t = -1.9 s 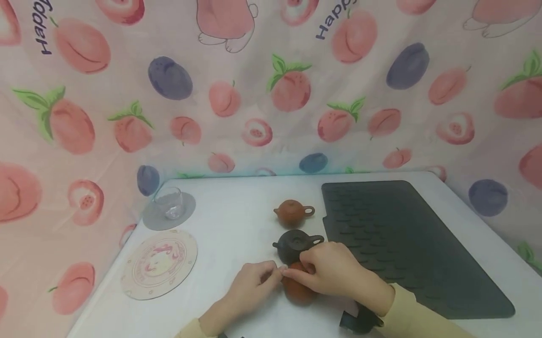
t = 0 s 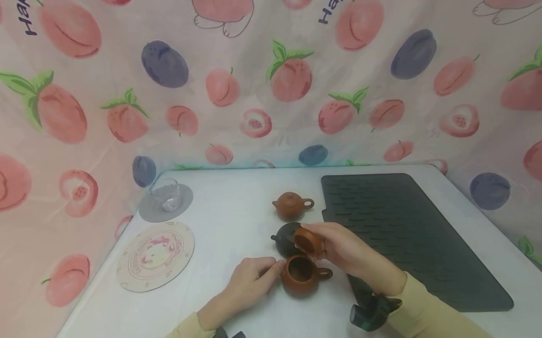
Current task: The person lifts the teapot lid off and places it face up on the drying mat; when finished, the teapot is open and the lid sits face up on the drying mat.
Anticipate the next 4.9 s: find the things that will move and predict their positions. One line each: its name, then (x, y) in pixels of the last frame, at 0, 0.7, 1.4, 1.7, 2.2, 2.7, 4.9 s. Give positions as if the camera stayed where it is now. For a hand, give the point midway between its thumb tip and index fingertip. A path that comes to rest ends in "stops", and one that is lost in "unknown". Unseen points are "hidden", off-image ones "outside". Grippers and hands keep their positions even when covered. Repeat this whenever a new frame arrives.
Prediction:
reddish-brown clay teapot lid: (308, 242) (313, 224) (330, 216) (334, 216) (351, 224) (352, 229) hidden
right hand: (303, 233) (312, 210) (316, 220) (327, 220) (344, 229) (347, 232) unknown

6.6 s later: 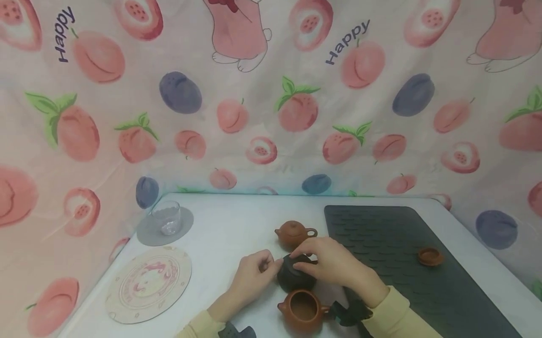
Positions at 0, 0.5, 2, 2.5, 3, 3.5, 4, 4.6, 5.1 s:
black clay teapot lid: (296, 265) (297, 265) (297, 264) (298, 260) (301, 253) (308, 233) (315, 222) (322, 217) (324, 217)
right hand: (294, 261) (298, 260) (298, 261) (300, 255) (303, 246) (311, 231) (315, 221) (320, 210) (324, 205)

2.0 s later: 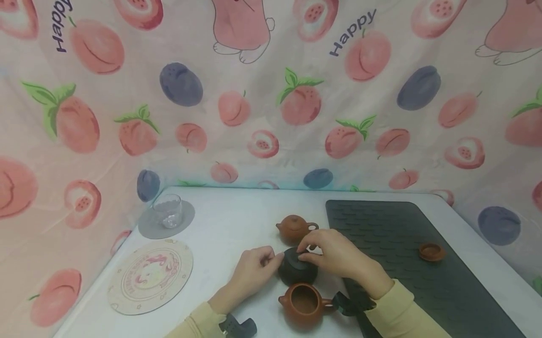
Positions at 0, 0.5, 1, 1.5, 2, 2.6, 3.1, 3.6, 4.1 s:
black clay teapot lid: (298, 258) (299, 255) (303, 248) (309, 228) (317, 217) (324, 212) (326, 212) (329, 212) (331, 212)
right hand: (300, 256) (302, 249) (304, 241) (312, 226) (317, 216) (322, 205) (326, 200) stops

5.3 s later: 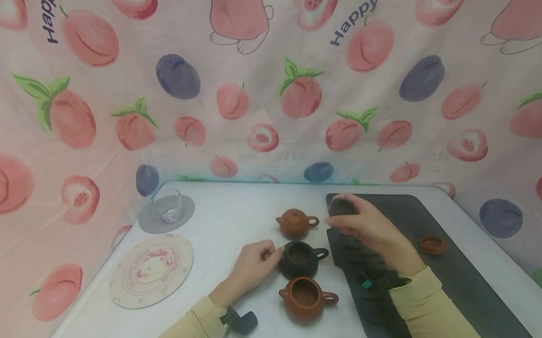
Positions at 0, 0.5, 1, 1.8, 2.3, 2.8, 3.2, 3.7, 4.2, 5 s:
black clay teapot lid: (341, 208) (349, 210) (361, 214) (387, 237) (389, 242) (388, 243) (387, 245) hidden hidden (393, 249)
right hand: (330, 211) (335, 211) (350, 218) (385, 238) (391, 240) (388, 242) (382, 241) (364, 213) (328, 218) (298, 211)

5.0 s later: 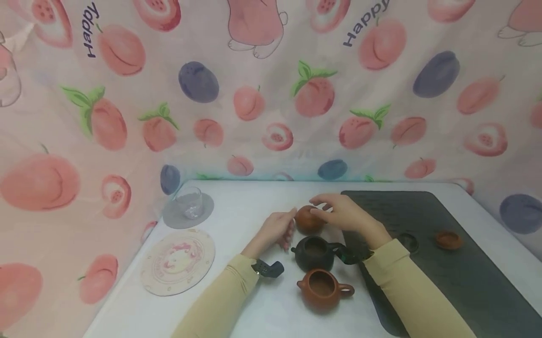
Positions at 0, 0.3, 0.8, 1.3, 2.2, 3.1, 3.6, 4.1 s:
small brown clay teapot lid: (308, 212) (311, 212) (311, 213) (311, 214) (312, 214) (325, 199) (337, 196) (360, 204)
right hand: (312, 207) (309, 209) (308, 210) (308, 212) (309, 208) (326, 192) (336, 194) (348, 205)

